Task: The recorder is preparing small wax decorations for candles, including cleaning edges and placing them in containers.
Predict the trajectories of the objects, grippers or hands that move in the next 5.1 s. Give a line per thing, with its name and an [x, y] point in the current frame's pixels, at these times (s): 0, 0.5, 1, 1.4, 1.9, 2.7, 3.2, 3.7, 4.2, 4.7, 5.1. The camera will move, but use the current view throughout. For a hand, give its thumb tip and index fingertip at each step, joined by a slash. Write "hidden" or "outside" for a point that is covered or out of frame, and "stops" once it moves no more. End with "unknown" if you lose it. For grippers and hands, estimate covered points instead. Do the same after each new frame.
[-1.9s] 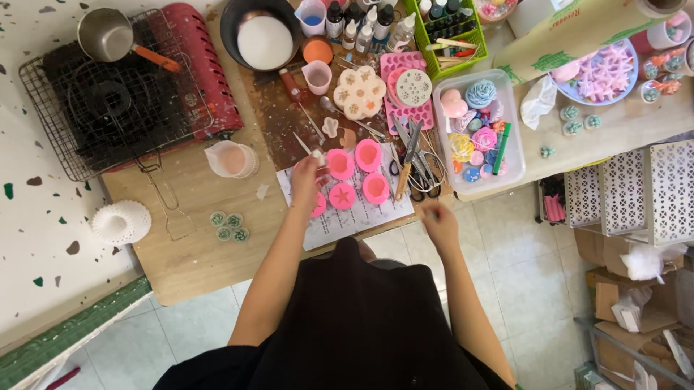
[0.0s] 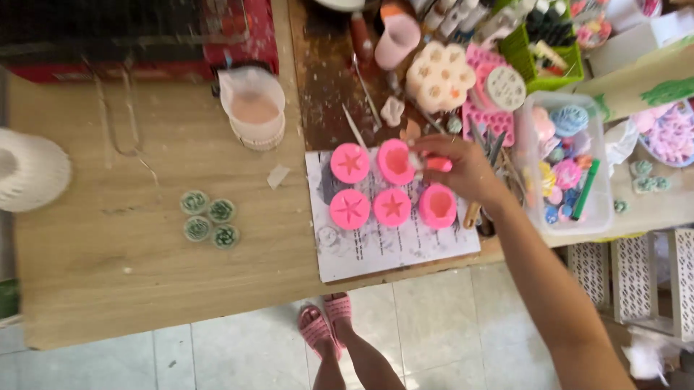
white tealight candle in a clear cup: [418, 160] [419, 148] [422, 154] [419, 154] [431, 153] [517, 203] hidden hidden hidden hidden hidden
right hand: [420, 176]/[414, 145] [421, 164]/[413, 136] [424, 170]/[417, 142] [421, 170]/[415, 143] [429, 170]/[425, 140] [513, 231]/[573, 159] unknown

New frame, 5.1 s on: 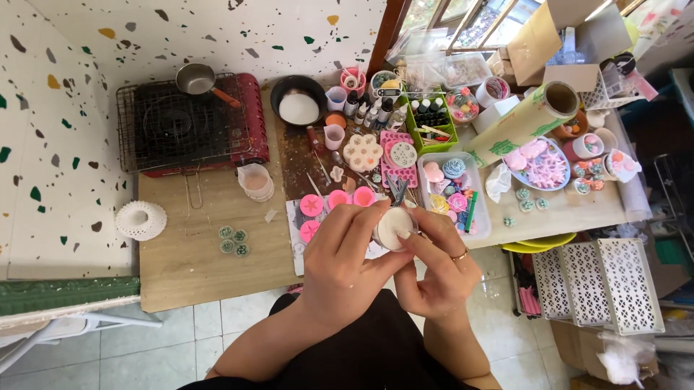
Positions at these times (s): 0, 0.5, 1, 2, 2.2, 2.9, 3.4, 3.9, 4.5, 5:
white tealight candle in a clear cup: [395, 227] [392, 225] [322, 189] [281, 191] [301, 200] [337, 206] [341, 206] [340, 207] [318, 214] [294, 211]
left hand: [407, 242]/[383, 203] [404, 238]/[381, 199] [343, 209]/[325, 164] [275, 191]/[266, 166] [284, 199]/[293, 185] [348, 223]/[328, 194] [351, 224]/[332, 193] [350, 227]/[330, 195] [321, 225]/[314, 202] [280, 214]/[285, 195]
right hand: [405, 246]/[410, 230] [402, 246]/[403, 227] [455, 199]/[464, 182] [404, 222]/[404, 221] [397, 219]/[397, 217] [387, 217]/[383, 196] [372, 237]/[357, 194] [374, 251]/[353, 203] [392, 201]/[391, 194] [400, 200]/[400, 197]

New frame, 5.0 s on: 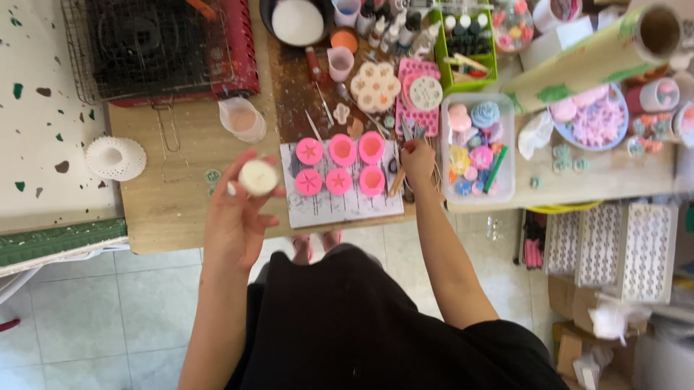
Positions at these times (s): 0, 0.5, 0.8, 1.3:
white tealight candle in a clear cup: [258, 178] [228, 195] [221, 215] [215, 212]
left hand: [236, 186]/[250, 154] [200, 202]/[217, 175] [193, 222]/[213, 195] [185, 220]/[204, 196]
right hand: [404, 149]/[405, 146] [338, 142]/[337, 139] [313, 134]/[322, 130] [387, 130]/[390, 128]

